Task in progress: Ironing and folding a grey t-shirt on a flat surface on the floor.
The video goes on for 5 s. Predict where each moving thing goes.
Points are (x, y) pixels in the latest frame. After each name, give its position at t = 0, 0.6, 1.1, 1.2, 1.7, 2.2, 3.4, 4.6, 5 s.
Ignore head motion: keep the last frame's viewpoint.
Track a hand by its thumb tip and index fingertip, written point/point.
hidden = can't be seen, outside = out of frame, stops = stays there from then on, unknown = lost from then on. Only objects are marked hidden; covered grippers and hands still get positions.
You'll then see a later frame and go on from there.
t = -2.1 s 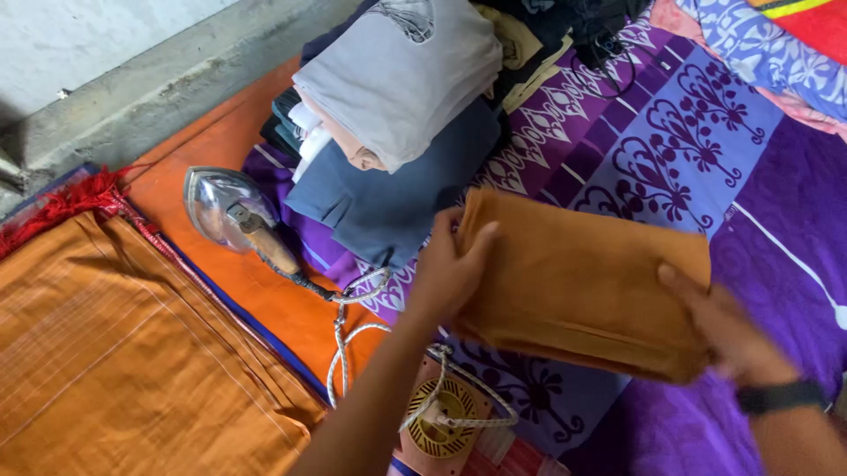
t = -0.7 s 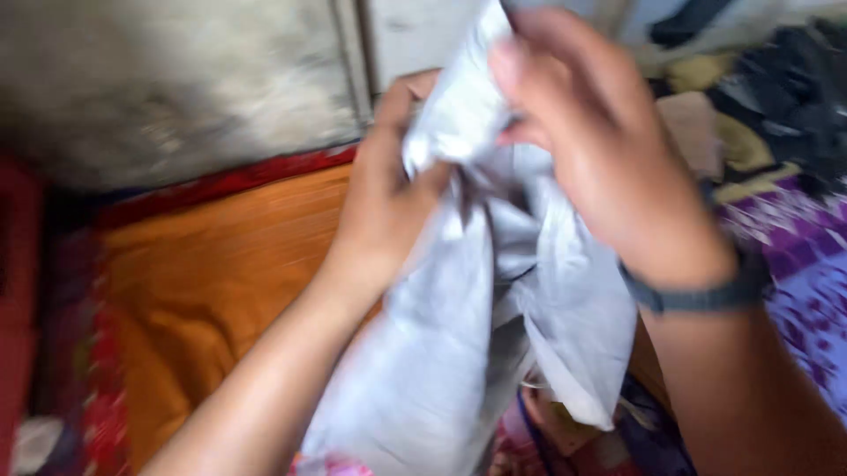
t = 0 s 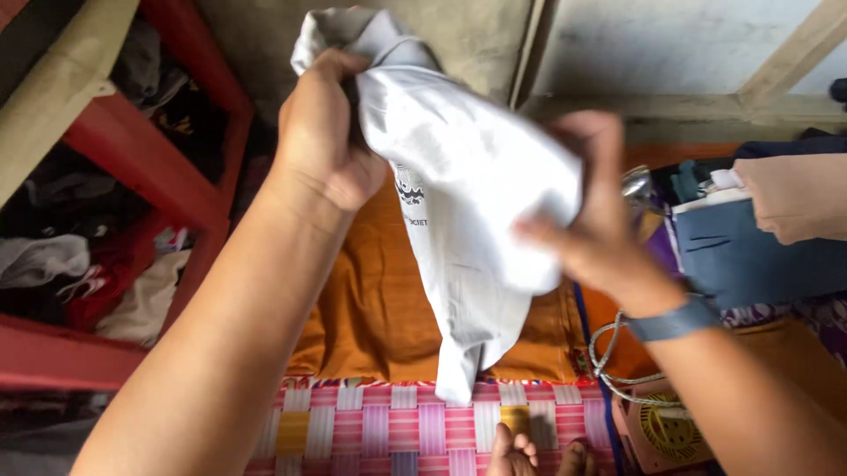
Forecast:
grey t-shirt: (463, 198) (322, 225) (378, 211) (386, 152) (399, 193) (402, 237) (412, 234) (397, 240) (397, 240)
metal iron with wooden handle: (638, 192) (638, 192) (638, 192) (638, 192) (638, 192) (638, 192) (638, 192) (643, 201) (582, 229)
left hand: (357, 60)/(374, 57) (110, 83)/(145, 71) (174, 100)/(183, 116) (187, 103)/(194, 120) (258, 288)/(252, 294) (248, 320)/(230, 318) (433, 250)/(422, 206) (470, 319)/(477, 283) (466, 334)/(472, 293)
right hand: (505, 212)/(548, 131) (530, 262)/(530, 252) (577, 166)/(586, 163) (599, 148)/(604, 145) (596, 236)/(588, 223) (589, 304)/(583, 288) (435, 227)/(426, 196) (643, 222)/(665, 212) (587, 207)/(587, 220)

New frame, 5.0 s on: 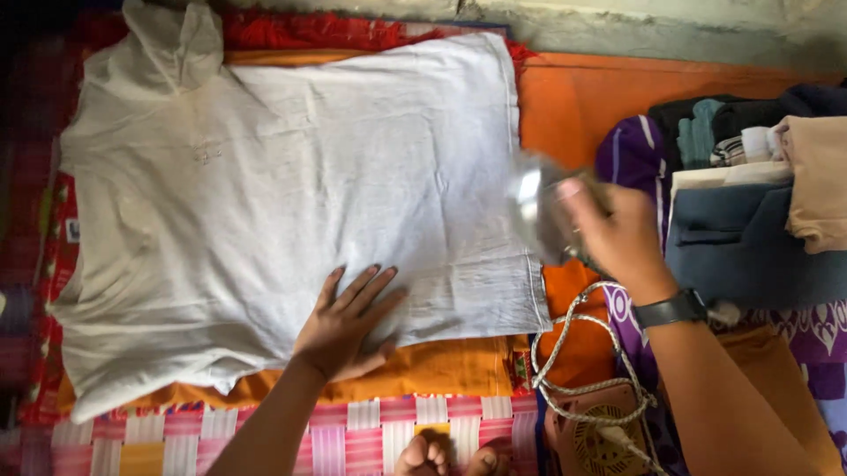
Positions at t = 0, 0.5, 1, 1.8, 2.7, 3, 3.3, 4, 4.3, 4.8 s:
grey t-shirt: (298, 212) (298, 212) (298, 212) (298, 212) (298, 212) (298, 212) (298, 212) (353, 203) (336, 206) (332, 201)
metal iron with wooden handle: (556, 209) (440, 286) (487, 267) (477, 208) (500, 270) (480, 285) (447, 295) (464, 300) (458, 306) (457, 301)
left hand: (391, 343)/(402, 290) (347, 350)/(339, 277) (350, 352)/(341, 277) (372, 339)/(369, 273) (370, 336)/(367, 271) (376, 332)/(371, 265) (370, 344)/(368, 268) (158, 369)/(166, 346) (199, 402)/(192, 378) (204, 402)/(204, 375)
right hand: (570, 188)/(566, 202) (396, 310)/(429, 295) (472, 235)/(492, 255) (476, 169)/(489, 186) (498, 248)/(506, 247) (453, 302)/(477, 283) (426, 314)/(458, 298) (450, 305)/(482, 290) (444, 308)/(476, 292) (446, 306)/(471, 290)

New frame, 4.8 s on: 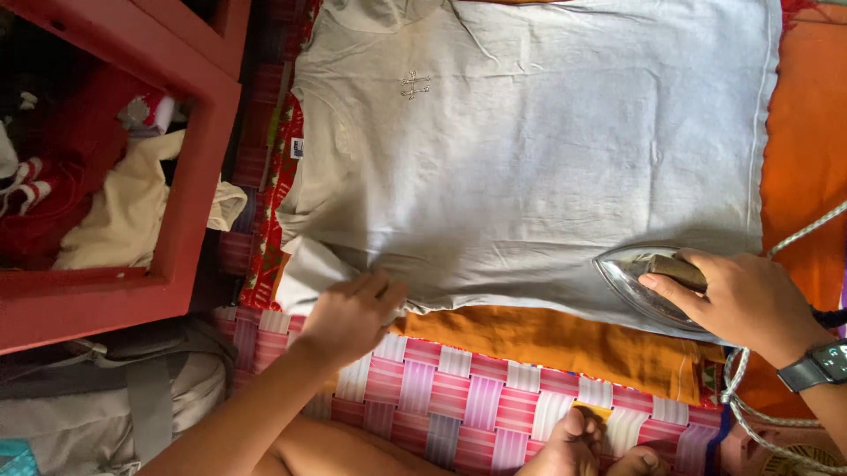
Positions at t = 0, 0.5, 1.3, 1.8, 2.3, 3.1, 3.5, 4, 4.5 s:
grey t-shirt: (529, 152) (524, 153) (512, 159) stops
metal iron with wooden handle: (658, 280) (660, 283) (561, 273) (597, 243) (707, 185) (733, 148) (752, 57) (759, 54) (678, 82)
left hand: (388, 315)/(393, 291) (420, 343)/(431, 320) (445, 339)/(472, 305) (484, 295)/(480, 278) (580, 261)/(587, 208) (591, 229)/(614, 156) (589, 232)/(611, 160) (585, 233)/(597, 149) (562, 176)/(568, 141)
right hand: (643, 282)/(672, 272) (642, 291)/(674, 282) (530, 292)/(552, 279) (564, 243)/(596, 232) (731, 133)/(727, 167) (766, 100)/(761, 123) outside/(785, 33) (775, 2)/(775, 33) (686, 26)/(701, 53)

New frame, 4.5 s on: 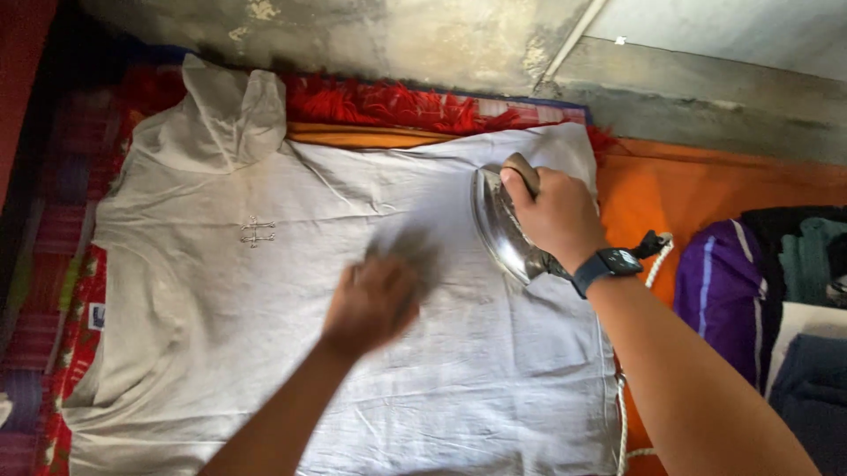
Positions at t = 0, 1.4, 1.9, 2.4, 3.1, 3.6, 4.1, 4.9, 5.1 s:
metal iron with wooden handle: (510, 222) (488, 238) (492, 277) (510, 337) (547, 404) (520, 414) (464, 431) (275, 465) (207, 469)
left hand: (417, 308)/(418, 272) (370, 217)/(360, 168) (413, 371)/(401, 263) (406, 419)/(398, 351) outside/(390, 392) outside/(376, 391) (333, 465)/(309, 393) outside/(78, 439) outside/(56, 444)
right hand: (508, 175)/(526, 194) (469, 221)/(501, 216) (470, 274)/(495, 261) (484, 333)/(512, 316) (524, 429)/(546, 395) (502, 433)/(520, 396) (441, 442)/(460, 400) outside/(274, 427) outside/(205, 432)

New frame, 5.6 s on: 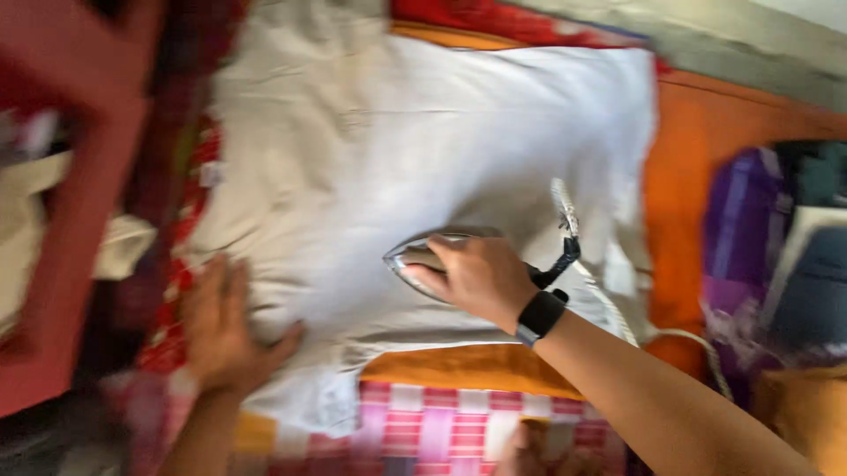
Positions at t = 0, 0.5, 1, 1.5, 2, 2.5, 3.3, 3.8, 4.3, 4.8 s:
metal iron with wooden handle: (439, 264) (686, 272) (629, 254) (626, 148) (629, 124) (627, 254) (596, 266) (525, 240) (537, 179) (480, 117)
left hand: (297, 324)/(239, 261) (288, 318)/(235, 263) (542, 298)/(551, 233) (546, 317)/(554, 235) (544, 318)/(551, 236) (545, 317)/(551, 238) (412, 328)/(412, 261) (411, 324)/(408, 260) (412, 308)/(407, 244) (447, 196)/(430, 131)
right hand: (407, 273)/(431, 255) (676, 253)/(690, 254) (639, 215)/(647, 229) (642, 102)/(652, 127) (652, 75)/(659, 103) (634, 239)/(644, 240) (583, 268)/(597, 249) (499, 247)/(519, 230) (523, 150)/(547, 156) (462, 98)/(487, 89)

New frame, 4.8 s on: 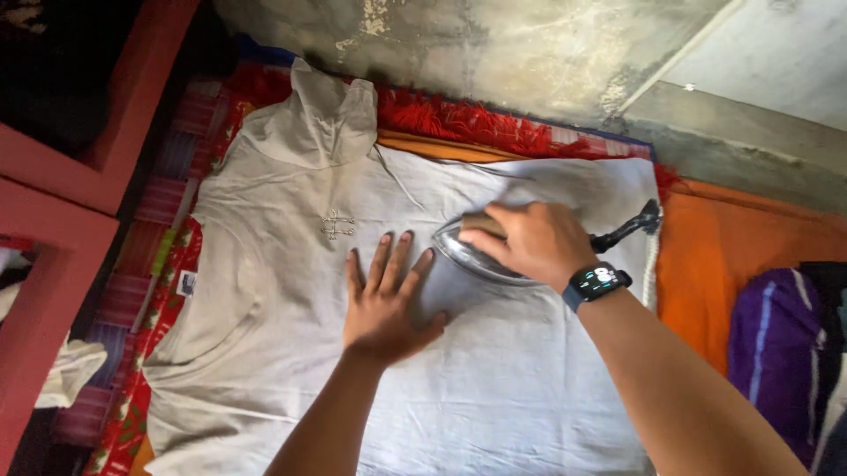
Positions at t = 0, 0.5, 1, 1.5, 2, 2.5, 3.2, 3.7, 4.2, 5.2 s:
metal iron with wooden handle: (483, 247) (479, 219) (567, 211) (569, 234) (563, 289) (590, 260) (567, 306) (468, 277) (407, 229) (419, 206)
left hand: (442, 318)/(430, 250) (440, 320)/(425, 251) (437, 321)/(426, 250) (435, 325)/(427, 253) (432, 321)/(427, 252) (433, 319)/(429, 250) (427, 317)/(419, 250) (303, 308)/(283, 252) (296, 308)/(277, 252) (342, 176)/(355, 128)
right hand: (465, 229)/(493, 217) (458, 186)/(490, 178) (564, 160)/(590, 180) (567, 189)/(591, 211) (546, 267)/(572, 270) (597, 215)/(616, 240) (565, 300)/(572, 283) (444, 265)/(472, 255) (375, 208)/(419, 205) (405, 160)/(432, 172)

